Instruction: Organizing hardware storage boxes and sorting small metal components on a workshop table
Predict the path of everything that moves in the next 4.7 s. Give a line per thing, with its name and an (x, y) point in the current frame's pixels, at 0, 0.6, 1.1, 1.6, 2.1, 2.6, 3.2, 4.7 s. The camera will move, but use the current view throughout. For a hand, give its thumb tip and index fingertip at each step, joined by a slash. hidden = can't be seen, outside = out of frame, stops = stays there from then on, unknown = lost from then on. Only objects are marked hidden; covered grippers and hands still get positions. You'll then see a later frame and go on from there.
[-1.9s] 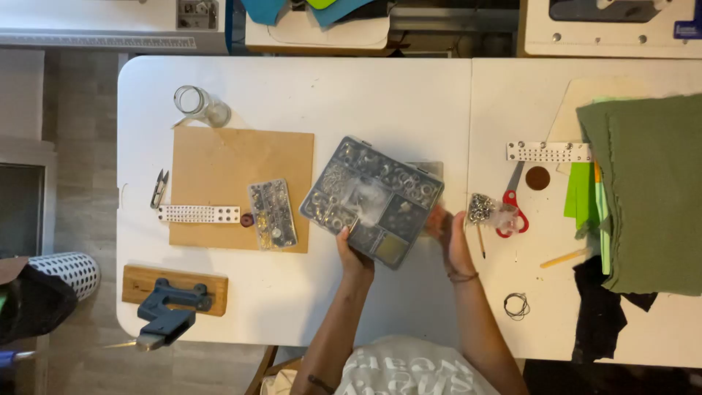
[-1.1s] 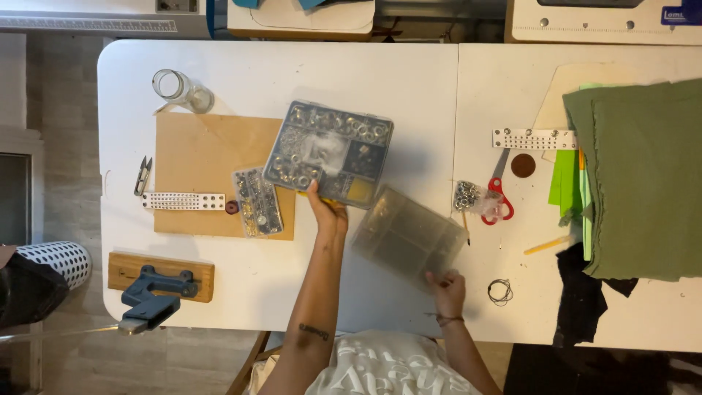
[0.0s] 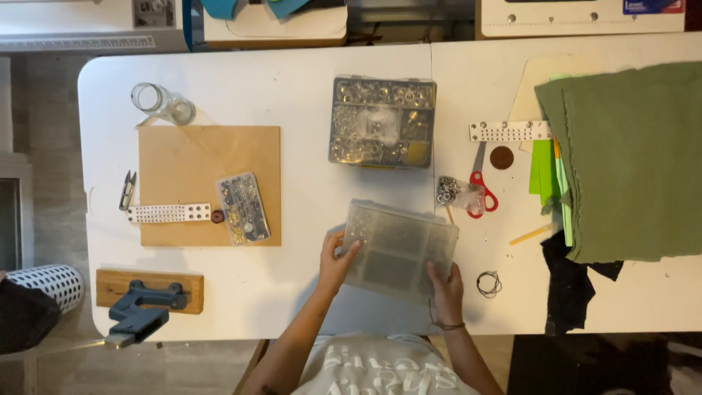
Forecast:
dark compartment organizer box with yellow handle: (382, 122) (382, 122) (382, 122) (380, 124) (384, 124) (373, 154) (372, 154) (369, 164)
translucent plastic storage box: (398, 250) (359, 179) (362, 248) stops
small plastic bag of metal eyelets: (456, 194) (456, 194) (456, 194) (473, 187) (444, 201) (402, 206) (398, 198) (372, 162)
left hand: (358, 244)/(348, 232) (318, 174)/(305, 167) (336, 201)/(326, 189) (363, 159)/(360, 171) (370, 166)/(367, 172) (333, 181)/(338, 194) (322, 176)/(335, 192) (325, 121)/(333, 135)
right hand: (429, 261)/(441, 257) (393, 182)/(410, 179) (444, 207)/(469, 176) (460, 186)/(478, 176) (451, 196)/(448, 195) (410, 204)/(406, 206) (403, 198)/(397, 200) (382, 208)/(375, 187)

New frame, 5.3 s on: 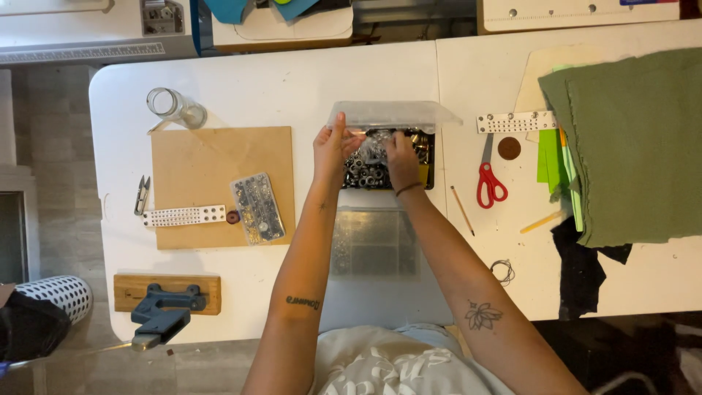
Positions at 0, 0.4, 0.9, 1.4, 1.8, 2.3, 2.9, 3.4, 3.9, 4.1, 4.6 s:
dark compartment organizer box with yellow handle: (385, 151) (383, 148) (386, 152) (387, 151) (386, 148) (384, 147) (389, 144) (388, 124) stops
translucent plastic storage box: (373, 242) (373, 242) (373, 242) (373, 242) (373, 242) (373, 242) (373, 242) (373, 242) (379, 238) (393, 156) (392, 112)
left hand: (340, 115)/(345, 128) (341, 137)/(344, 148) (339, 125)/(343, 138) (343, 128)/(346, 141) (345, 149)/(346, 159) (343, 149)/(344, 159) (353, 181)/(338, 175) (352, 165)/(339, 161) (349, 246)/(333, 237) (355, 172)/(341, 162) (355, 114)/(339, 109)
right hand: (384, 142)/(389, 146) (392, 157)/(396, 164) (393, 142)/(396, 136) (402, 176)/(410, 175) (389, 178)/(408, 180) (380, 173)/(401, 170) (413, 177)/(432, 170) (419, 155)/(437, 154) (407, 244)/(425, 235) (431, 159)/(448, 154) (421, 115)/(437, 112)

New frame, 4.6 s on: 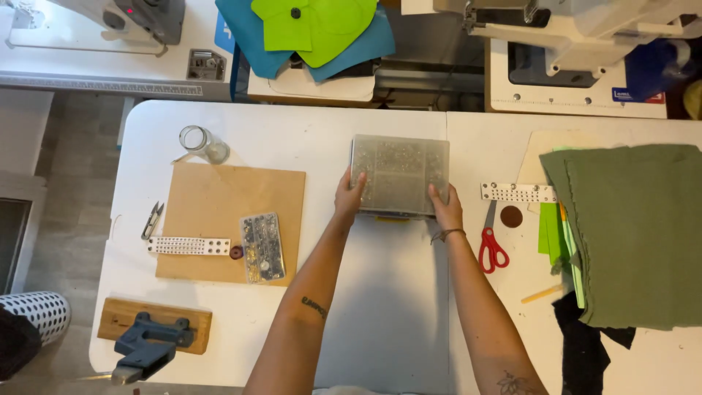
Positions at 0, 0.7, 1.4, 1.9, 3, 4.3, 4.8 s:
dark compartment organizer box with yellow handle: (397, 206) (397, 206) (397, 206) (397, 206) (397, 206) (390, 224) (368, 276)
translucent plastic storage box: (399, 176) (409, 156) (409, 156) (409, 156) (409, 156) (392, 199) (370, 253)
brown cardboard sheet: (230, 224) (230, 224) (213, 222) (252, 238) (389, 271) (394, 281) (394, 281)
small clear case of metal snaps: (262, 247) (262, 247) (246, 250) (285, 265) (425, 296) (448, 297) (448, 297)
white perforated strip with eyelets: (189, 246) (189, 246) (171, 249) (210, 263) (346, 297) (357, 303) (357, 303)
small dark red round piece: (237, 252) (237, 252) (220, 255) (259, 269) (398, 304) (403, 310) (403, 310)
left hand: (365, 173)/(351, 166) (273, 343)/(271, 331) (245, 282)/(220, 266) (287, 311)/(255, 284) (411, 358)/(388, 319) (358, 202)/(341, 196) (335, 258)/(325, 248)
right hand: (426, 182)/(441, 180) (353, 261)/(362, 242) (289, 248)/(298, 256) (323, 273)/(330, 275) (400, 326)/(450, 302) (410, 217)/(423, 213) (397, 273)/(408, 265)

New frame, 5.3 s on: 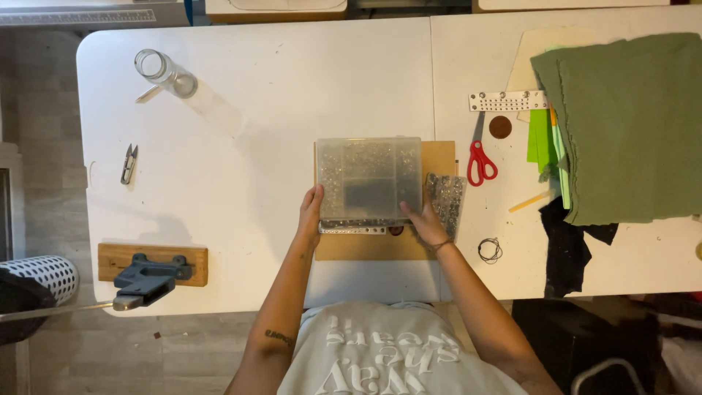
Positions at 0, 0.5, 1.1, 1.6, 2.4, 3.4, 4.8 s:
dark compartment organizer box with yellow handle: (367, 203) (366, 200) (356, 107) (364, 83) (367, 88) stops
translucent plastic storage box: (369, 179) (367, 180) (355, 78) (361, 50) (370, 54) stops
brown cardboard sheet: (385, 202) (385, 203) (371, 120) (379, 95) (383, 100) stops
small clear case of metal snaps: (445, 205) (442, 204) (430, 113) (429, 87) (438, 100) stops
white perforated strip with eyelets: (351, 229) (344, 227) (334, 141) (337, 118) (343, 121) stops
small dark red round piece: (396, 229) (395, 230) (385, 140) (389, 116) (395, 121) stops
metal thread snips: (129, 163) (129, 163) (129, 163) (129, 163) (129, 163) (135, 113) (369, 183)
slim light-colored craft tool: (149, 94) (149, 94) (149, 94) (149, 94) (149, 94) hidden (349, 142)
left hand: (319, 185)/(321, 187) (349, 256)/(324, 230) (339, 172)/(314, 144) (342, 150)/(317, 120) (201, 306)/(204, 303) (166, 288)/(115, 286) (202, 85)/(141, 96)
right hand: (400, 200)/(422, 184) (427, 257)/(458, 228) (417, 174)/(446, 137) (429, 128)/(441, 91) (194, 189)/(182, 185) (117, 121)/(111, 121) (358, 166)/(356, 167)

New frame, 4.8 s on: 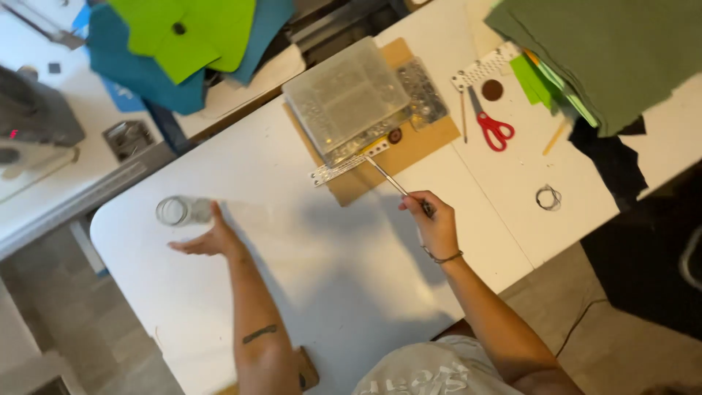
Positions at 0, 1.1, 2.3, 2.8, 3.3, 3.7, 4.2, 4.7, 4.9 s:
clear glass jar: (184, 211) (474, 227) (514, 225) (442, 255) (289, 228) (202, 205) (170, 199) (293, 231) (397, 241)
metal thread snips: (424, 205) (561, 233) hidden hidden hidden hidden hidden hidden hidden
slim light-colored craft tool: (392, 181) (560, 232) hidden hidden hidden hidden hidden hidden hidden
left hand: (215, 203)/(169, 244) (475, 236)/(472, 204) (518, 238)/(506, 208) (459, 259)/(425, 242) (309, 221)/(270, 224) (216, 189)/(178, 204) (187, 184)/(151, 199) (315, 220)/(275, 222) (417, 234)/(378, 224)
right hand: (406, 197)/(404, 198) (543, 232)/(548, 211) (520, 176)/(528, 166) (518, 164)/(523, 168) (343, 181)/(344, 176) (185, 155)/(190, 147) (150, 148)/(146, 142) (348, 216)/(348, 214) (438, 229)/(437, 225)

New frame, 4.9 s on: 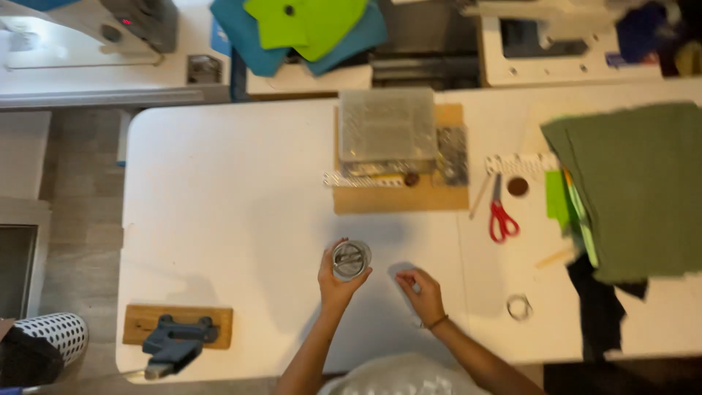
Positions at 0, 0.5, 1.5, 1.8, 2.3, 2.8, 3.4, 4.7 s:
clear glass jar: (350, 260) (443, 303) (462, 267) (450, 262) (464, 262) (469, 274) (424, 237) (405, 222)
thin pen with black tip: (479, 195) (479, 195) (479, 195) (485, 200) (529, 272) hidden hidden hidden
coil of black cord: (519, 307) (519, 307) (519, 307) (519, 307) (519, 307) (517, 304) (502, 274) (473, 291)
left hand: (371, 265)/(343, 237) (455, 318)/(440, 281) (472, 284)/(459, 248) (460, 280)/(446, 245) (472, 280)/(458, 244) (478, 291)/(464, 255) (439, 249)/(415, 219) (433, 288)/(431, 275)
right hand: (397, 275)/(398, 271) (542, 284)/(545, 276) (491, 232)/(504, 216) (466, 223)/(468, 223) (501, 260)/(511, 254) (515, 306)/(528, 302) (494, 279)/(506, 271) (470, 292)/(477, 278)

